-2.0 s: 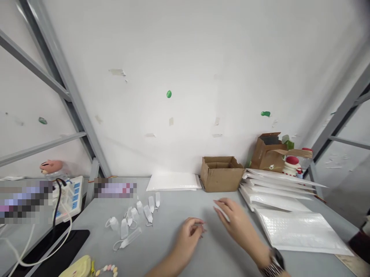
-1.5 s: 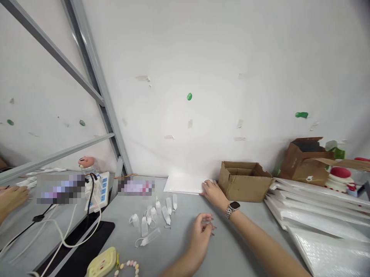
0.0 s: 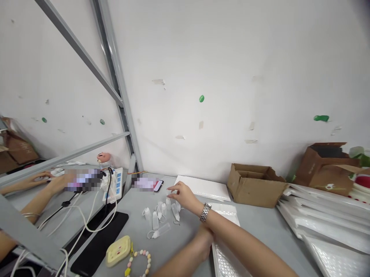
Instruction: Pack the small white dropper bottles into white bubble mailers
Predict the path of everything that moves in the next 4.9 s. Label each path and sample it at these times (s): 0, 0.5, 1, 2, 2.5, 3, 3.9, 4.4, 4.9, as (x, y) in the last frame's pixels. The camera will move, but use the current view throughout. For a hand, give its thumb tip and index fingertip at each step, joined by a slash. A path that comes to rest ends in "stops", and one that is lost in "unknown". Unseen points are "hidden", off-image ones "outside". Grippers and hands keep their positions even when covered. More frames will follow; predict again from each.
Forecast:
white bubble mailer: (232, 250) (230, 252) (236, 254) (234, 251) (230, 246) (227, 241) (233, 248) (227, 248) (227, 250)
small white dropper bottle: (168, 202) (180, 195) (239, 207) hidden hidden hidden hidden hidden hidden
small white dropper bottle: (164, 209) (164, 209) (164, 209) (164, 209) (164, 209) (214, 193) hidden hidden hidden
small white dropper bottle: (162, 229) (162, 229) (162, 229) (162, 229) (162, 229) (162, 229) (162, 229) (159, 233) (197, 198)
right hand: (169, 195)/(167, 190) (187, 184)/(184, 185) (249, 198)/(245, 201) (220, 205)/(222, 210) (160, 205)/(161, 201) (217, 184)/(215, 189) (211, 203)/(209, 206) (160, 231)/(162, 228) (198, 208)/(191, 185)

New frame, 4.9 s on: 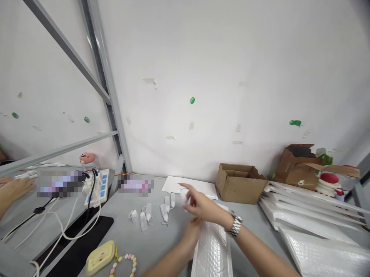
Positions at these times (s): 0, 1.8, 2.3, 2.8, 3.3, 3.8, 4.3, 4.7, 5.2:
white bubble mailer: (212, 246) (218, 246) (219, 254) (276, 247) (332, 241) (328, 242) stops
white bubble mailer: (191, 185) (191, 185) (191, 185) (191, 185) (191, 185) (191, 185) (188, 186) (189, 177) (215, 235)
left hand: (205, 211)/(208, 214) (212, 215)/(216, 226) (212, 216)/(211, 229) (210, 215)/(209, 216) (209, 214)/(208, 214) (210, 216)/(209, 217) (201, 208)/(197, 207) (199, 207)/(196, 206) (206, 209)/(205, 208)
right hand: (186, 207)/(180, 185) (227, 218)/(220, 222) (224, 224)/(218, 216) unknown

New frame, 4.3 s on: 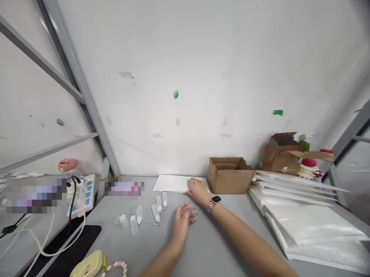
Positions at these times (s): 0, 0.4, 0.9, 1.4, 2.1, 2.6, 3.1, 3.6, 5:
white bubble mailer: (179, 183) (179, 175) (204, 230) (209, 247) (204, 245) (204, 247) (200, 246) (195, 246) (200, 244)
small white dropper bottle: (164, 199) (164, 199) (164, 199) (166, 200) (207, 187) (218, 197) (214, 208) hidden hidden
small white dropper bottle: (159, 203) (159, 203) (159, 203) (159, 203) (159, 203) (159, 203) (159, 203) (159, 203) (204, 186)
left hand: (192, 205)/(189, 204) (190, 204)/(187, 203) (196, 205)/(197, 204) (212, 239)/(210, 225) (205, 219)/(203, 214) (210, 223)/(207, 218) (203, 212)/(205, 217) (198, 208)/(201, 214) (194, 205)/(200, 208)
right hand: (185, 191)/(188, 182) (191, 177)/(190, 176) (213, 200)/(214, 204) (170, 199)/(166, 201) (206, 190)/(205, 178) (217, 199)/(218, 192) (215, 204)/(216, 203) (205, 209)/(212, 216) (203, 191)/(203, 178)

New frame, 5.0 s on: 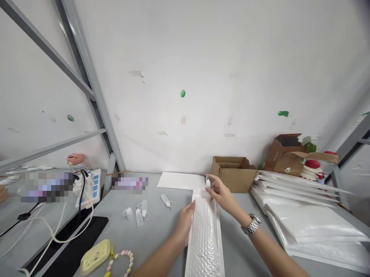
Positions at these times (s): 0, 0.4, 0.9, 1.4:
small white dropper bottle: (208, 183) (207, 196) hidden hidden
small white dropper bottle: (165, 201) (165, 201) (165, 201) (175, 193)
right hand: (207, 188)/(206, 176) (208, 192)/(208, 193) (175, 202)/(166, 200) (174, 194)/(171, 190)

